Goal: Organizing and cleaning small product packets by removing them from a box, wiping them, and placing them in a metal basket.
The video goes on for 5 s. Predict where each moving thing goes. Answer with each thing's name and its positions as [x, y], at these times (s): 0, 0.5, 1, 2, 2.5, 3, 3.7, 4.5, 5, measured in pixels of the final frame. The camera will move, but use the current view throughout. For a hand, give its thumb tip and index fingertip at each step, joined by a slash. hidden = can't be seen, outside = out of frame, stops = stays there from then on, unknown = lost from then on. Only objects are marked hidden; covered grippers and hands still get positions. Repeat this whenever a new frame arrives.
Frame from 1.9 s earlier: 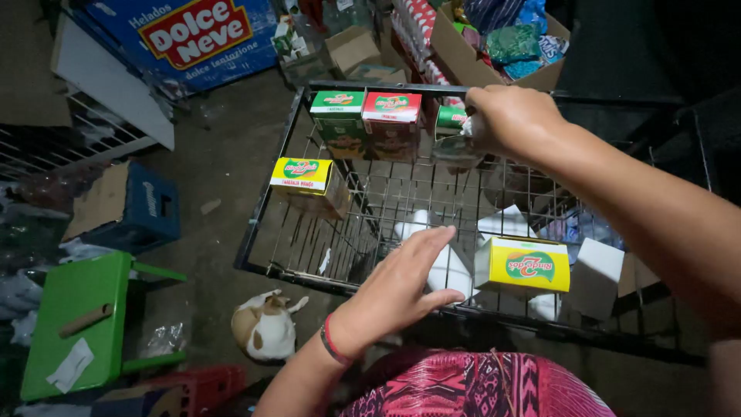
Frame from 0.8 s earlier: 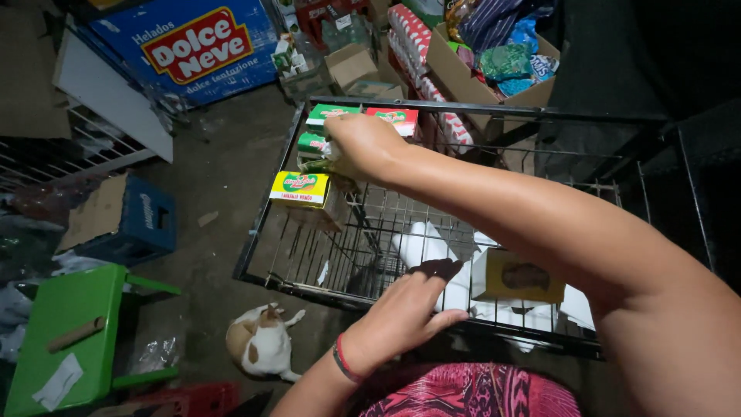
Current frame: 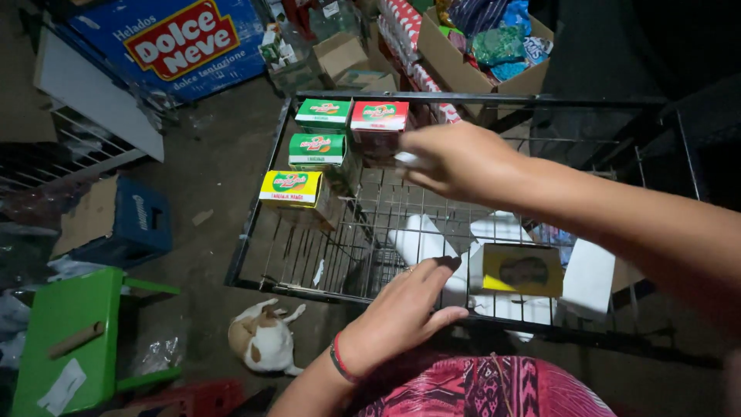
yellow drink-mix box: [519, 270] [521, 271] [518, 270] [525, 287] [524, 287] [536, 277] stops
crumpled white wipe: [409, 160] [541, 269] [538, 269] hidden hidden hidden [531, 124] [436, 109] [452, 130]
green drink-mix packet: hidden hidden hidden hidden [515, 274] [559, 246] [500, 176] [436, 164] [431, 175]
left hand: [465, 315]/[447, 285] [497, 306]/[491, 235] [494, 301]/[490, 244] [486, 304]/[490, 253] [483, 303]/[493, 252] [503, 320]/[495, 237] [505, 313]/[496, 236] [504, 312]/[502, 244] [496, 308]/[495, 242]
right hand: [409, 179]/[411, 166] [545, 276]/[532, 261] [533, 295]/[523, 250] [527, 292]/[510, 264] [535, 288]/[543, 283] [595, 240]/[567, 220] [511, 148]/[505, 134] [444, 161]/[430, 129] [447, 141]/[444, 132]

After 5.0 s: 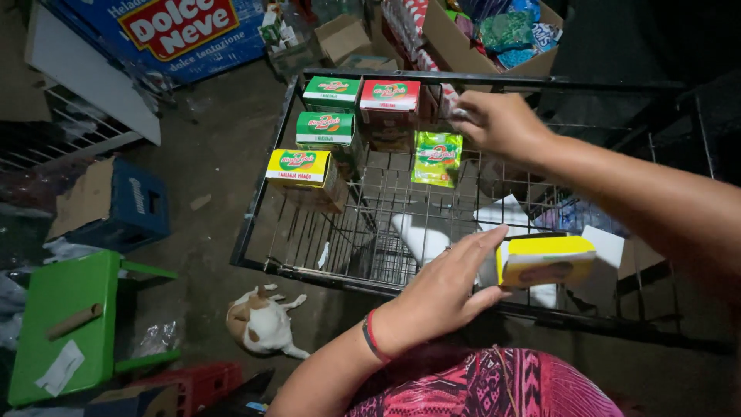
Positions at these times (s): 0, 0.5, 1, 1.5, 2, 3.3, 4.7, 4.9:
yellow drink-mix box: [543, 261] [550, 274] [543, 280] [547, 276] [560, 270] stops
crumpled white wipe: [462, 115] hidden hidden hidden [605, 129] [508, 146] [615, 312] [603, 262]
green drink-mix packet: hidden [535, 265] [526, 268] [527, 267] [553, 168] [485, 166] stops
left hand: [503, 295]/[505, 229] [509, 292]/[509, 250] [501, 294]/[514, 244] [501, 292]/[519, 244] [505, 299]/[513, 236] [506, 299]/[513, 237] [510, 300]/[518, 239] [513, 300]/[519, 241]
right hand: [456, 126]/[454, 117] [569, 279]/[570, 284] [539, 282]/[542, 269] [553, 280]/[554, 272] [596, 164]/[581, 131] [500, 165]/[503, 150] [629, 325]/[631, 323] [681, 284]/[671, 282]

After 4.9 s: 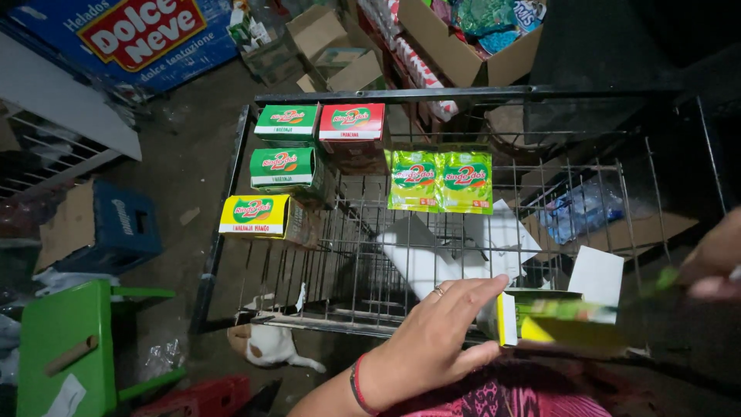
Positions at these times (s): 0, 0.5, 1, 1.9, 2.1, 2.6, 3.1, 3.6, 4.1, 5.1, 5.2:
yellow drink-mix box: [551, 324] [554, 321] [553, 319] [555, 321] [555, 319] [555, 318] [556, 320] [555, 319] [556, 328] [555, 347] [554, 345]
crumpled white wipe: [599, 285] [566, 166] [575, 162] [589, 155] [590, 165] hidden hidden hidden [547, 216] [553, 342] [578, 330]
green drink-mix packet: [648, 290] [543, 217] [522, 184] [553, 191] [545, 208] [516, 182] stops
green drink-mix packet: hidden hidden hidden hidden hidden hidden hidden hidden [544, 315] [530, 320] [538, 325]
left hand: [500, 344]/[502, 281] [499, 343]/[519, 299] [502, 343]/[521, 304] [502, 345]/[516, 313] [503, 343]/[518, 310] [502, 343]/[513, 312] [500, 343]/[513, 317] [497, 343]/[510, 320] [504, 352]/[513, 341] [513, 370]/[522, 367] [512, 368]/[522, 367]
right hand: [686, 290]/[674, 285] [552, 192]/[540, 189] [532, 154]/[511, 147] [595, 168]/[554, 169] [576, 194]/[548, 190] [533, 162]/[525, 149] [524, 153]/[512, 138] [513, 145]/[520, 135] [548, 232]/[537, 234] [556, 352]/[567, 351] [567, 344]/[572, 342]

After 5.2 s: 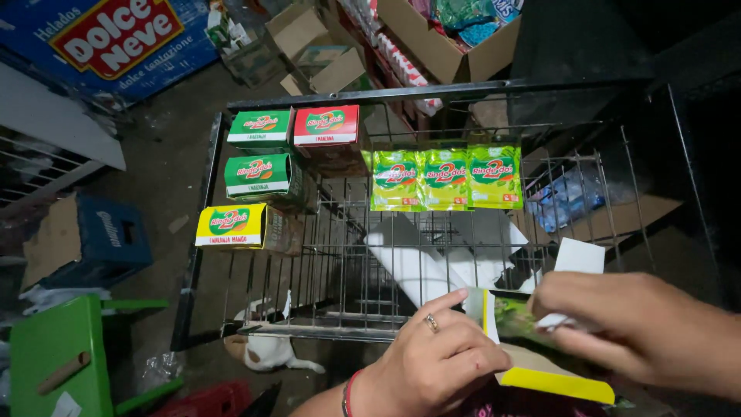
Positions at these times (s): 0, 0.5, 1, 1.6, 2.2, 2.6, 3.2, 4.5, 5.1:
crumpled white wipe: [560, 323] [672, 171] [634, 161] [604, 153] [580, 234] [558, 312] hidden [656, 305] [726, 197]
green drink-mix packet: [521, 321] [589, 188] [571, 181] [564, 197] [543, 170] [550, 168] stops
green drink-mix packet: hidden hidden hidden hidden hidden hidden hidden [575, 297] [605, 184]
green drink-mix packet: hidden hidden hidden hidden hidden hidden hidden [564, 314] [584, 247]
left hand: [495, 367]/[505, 365] [494, 372]/[509, 368] [496, 374]/[507, 372] [497, 374]/[509, 370] [499, 379]/[509, 366] [498, 373]/[510, 368] [497, 368]/[511, 369] [502, 361]/[512, 355] [505, 382]/[488, 308]
right hand: [550, 338]/[556, 336] [626, 188]/[614, 159] [634, 183]/[598, 162] [599, 171]/[592, 171] [564, 144]/[550, 138] [557, 330]/[541, 322] [547, 323]/[536, 320] [621, 315]/[618, 302] [627, 223]/[609, 186]

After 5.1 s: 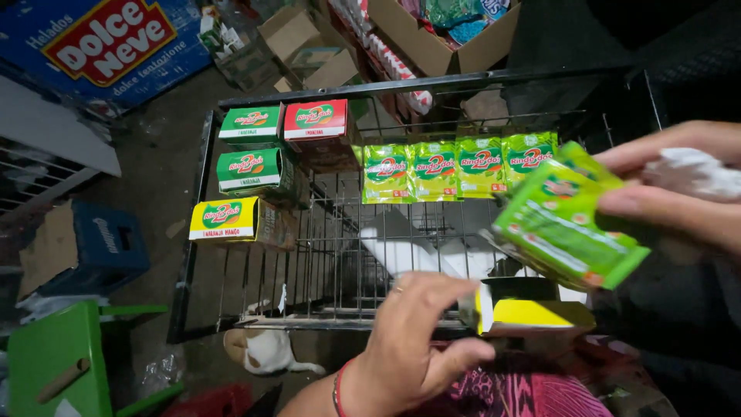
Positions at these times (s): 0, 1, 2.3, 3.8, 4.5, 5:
crumpled white wipe: [695, 174] [541, 215] hidden [557, 133] [544, 130] [554, 123]
green drink-mix packet: [585, 168] [467, 255] [548, 182] stops
green drink-mix packet: [565, 229] [443, 258] [414, 300] [505, 177] [499, 181] [496, 186]
left hand: [488, 356]/[473, 289] [445, 272]/[448, 220] [424, 306]/[428, 271] [449, 292]/[454, 270] [442, 269]/[454, 255] [440, 267]/[445, 253]
right hand: [604, 204]/[587, 169] [497, 244]/[480, 199] [598, 148]/[590, 146] [524, 150]/[530, 152] [529, 137]/[533, 139] [534, 132]/[536, 129]

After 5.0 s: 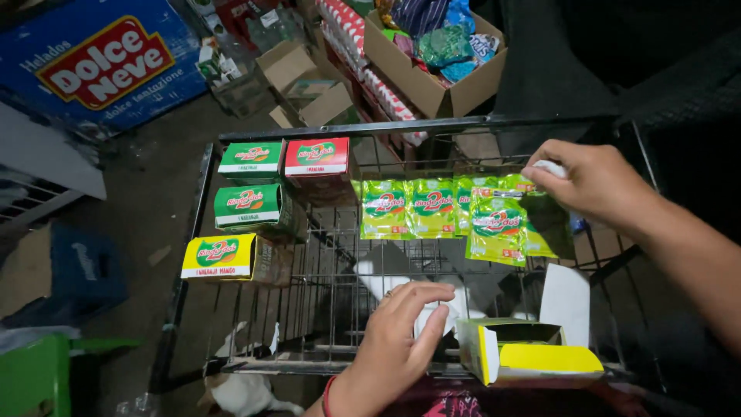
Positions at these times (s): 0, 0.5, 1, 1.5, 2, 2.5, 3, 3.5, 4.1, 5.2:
left hand: [444, 313]/[449, 298] [448, 303]/[453, 288] [449, 303]/[453, 288] [450, 305]/[455, 291] [451, 312]/[454, 295] [452, 321]/[455, 304] [453, 323]/[456, 305] [453, 326]/[456, 310] [455, 327]/[457, 311] [451, 327]/[451, 307]

